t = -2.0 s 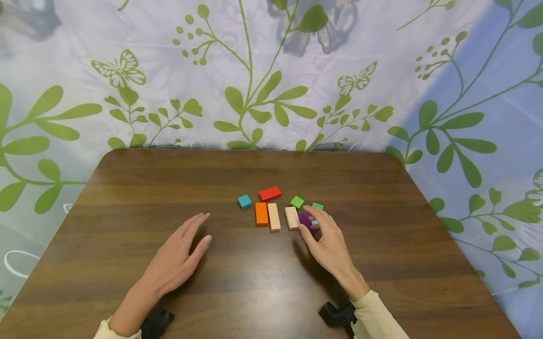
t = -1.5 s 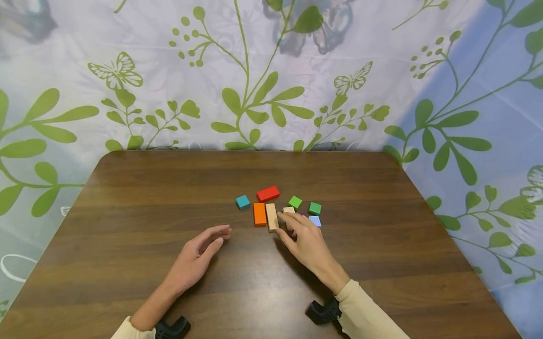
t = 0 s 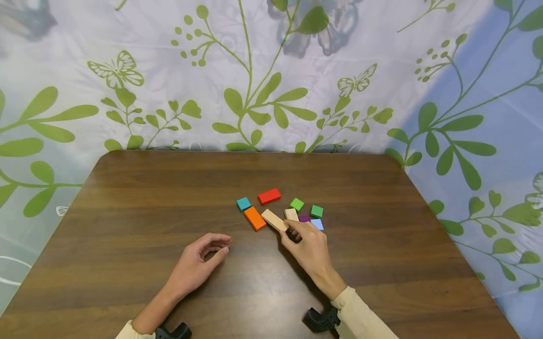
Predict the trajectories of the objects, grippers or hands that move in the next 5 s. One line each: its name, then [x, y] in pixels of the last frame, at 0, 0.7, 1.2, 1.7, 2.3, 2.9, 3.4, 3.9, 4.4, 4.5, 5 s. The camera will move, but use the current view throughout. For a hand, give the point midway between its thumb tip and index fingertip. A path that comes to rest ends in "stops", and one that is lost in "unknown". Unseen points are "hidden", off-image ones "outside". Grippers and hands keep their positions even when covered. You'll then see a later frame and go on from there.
long plain wooden block: [275, 221] [262, 238] [257, 256] stops
left hand: [233, 246] [237, 246] [252, 259] stops
right hand: [286, 230] [276, 245] [272, 258] [269, 259] [269, 261] [269, 262] [269, 262] [275, 247] [293, 226] stops

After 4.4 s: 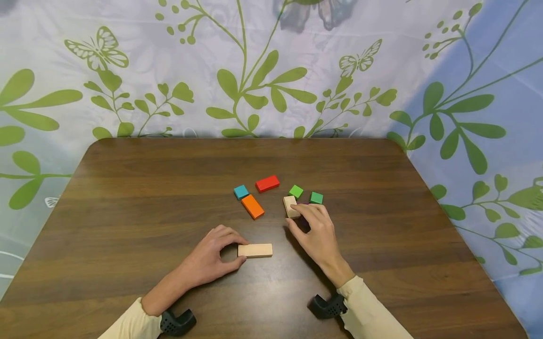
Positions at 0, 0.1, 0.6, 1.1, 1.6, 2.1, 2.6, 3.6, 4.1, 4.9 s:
short plain wooden block: [291, 206] [291, 207] [290, 206] [289, 210] [287, 212] [285, 212] [277, 227] [286, 248] stops
right hand: [293, 216] [294, 215] [294, 219] [292, 222] [292, 220] [292, 217] [286, 229] [291, 252] stops

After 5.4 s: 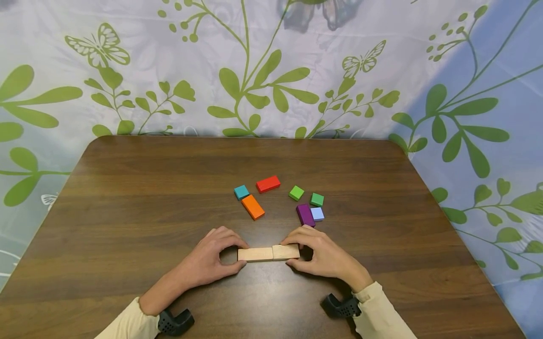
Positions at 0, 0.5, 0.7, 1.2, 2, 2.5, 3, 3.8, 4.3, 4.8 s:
purple rectangular block: [305, 216] [305, 216] [305, 216] [304, 216] [301, 216] [290, 221] [277, 222] [254, 232] stops
left hand: [251, 259] [251, 259] [251, 258] [251, 256] [248, 249] [246, 245] [243, 240] [248, 232] [248, 236] [249, 238]
right hand: [288, 257] [287, 255] [289, 248] [306, 222] [306, 221] [298, 225] [285, 222] [264, 230] stops

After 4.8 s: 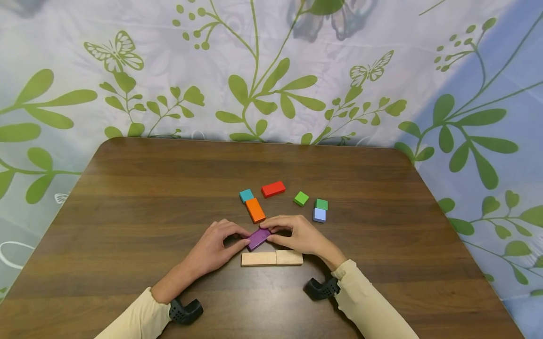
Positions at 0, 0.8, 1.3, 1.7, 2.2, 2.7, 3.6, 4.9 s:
orange rectangular block: [255, 210] [255, 210] [255, 210] [255, 210] [255, 210] [255, 210] [259, 209] [282, 219]
left hand: [254, 241] [252, 241] [252, 241] [252, 241] [252, 242] [251, 239] [254, 219] [270, 221]

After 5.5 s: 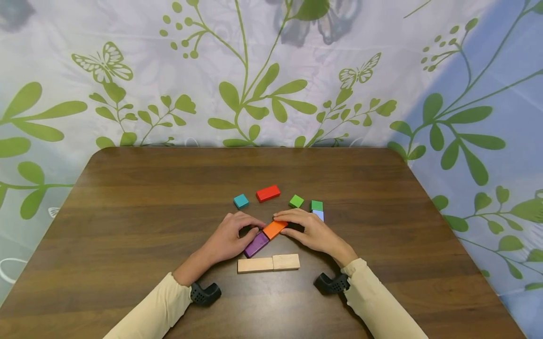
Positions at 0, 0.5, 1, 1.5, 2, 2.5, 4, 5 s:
light green square block: [296, 202] [296, 202] [296, 202] [296, 202] [296, 202] [297, 202] [284, 211] [286, 212]
light blue square block: [319, 216] [319, 216] [319, 216] [319, 216] [325, 209] hidden [327, 207] [327, 207]
left hand: [266, 229] [266, 232] [266, 233] [266, 232] [266, 230] [265, 225] [278, 212] [281, 218]
right hand: [282, 227] [281, 228] [281, 228] [280, 229] [290, 212] [299, 203] [289, 215] [289, 215]

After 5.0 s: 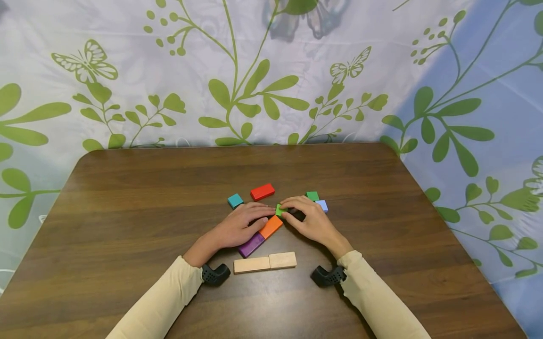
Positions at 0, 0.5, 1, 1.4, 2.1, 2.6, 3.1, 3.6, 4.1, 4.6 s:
dark green square block: [312, 196] [312, 196] [312, 196] [306, 193] [282, 195] stops
left hand: [275, 216] [273, 214] [270, 213] [266, 209] [270, 204] [274, 202] [276, 206] [271, 203] [252, 223] [252, 244]
right hand: [284, 213] [298, 198] [312, 192] [307, 194] [287, 197] stops

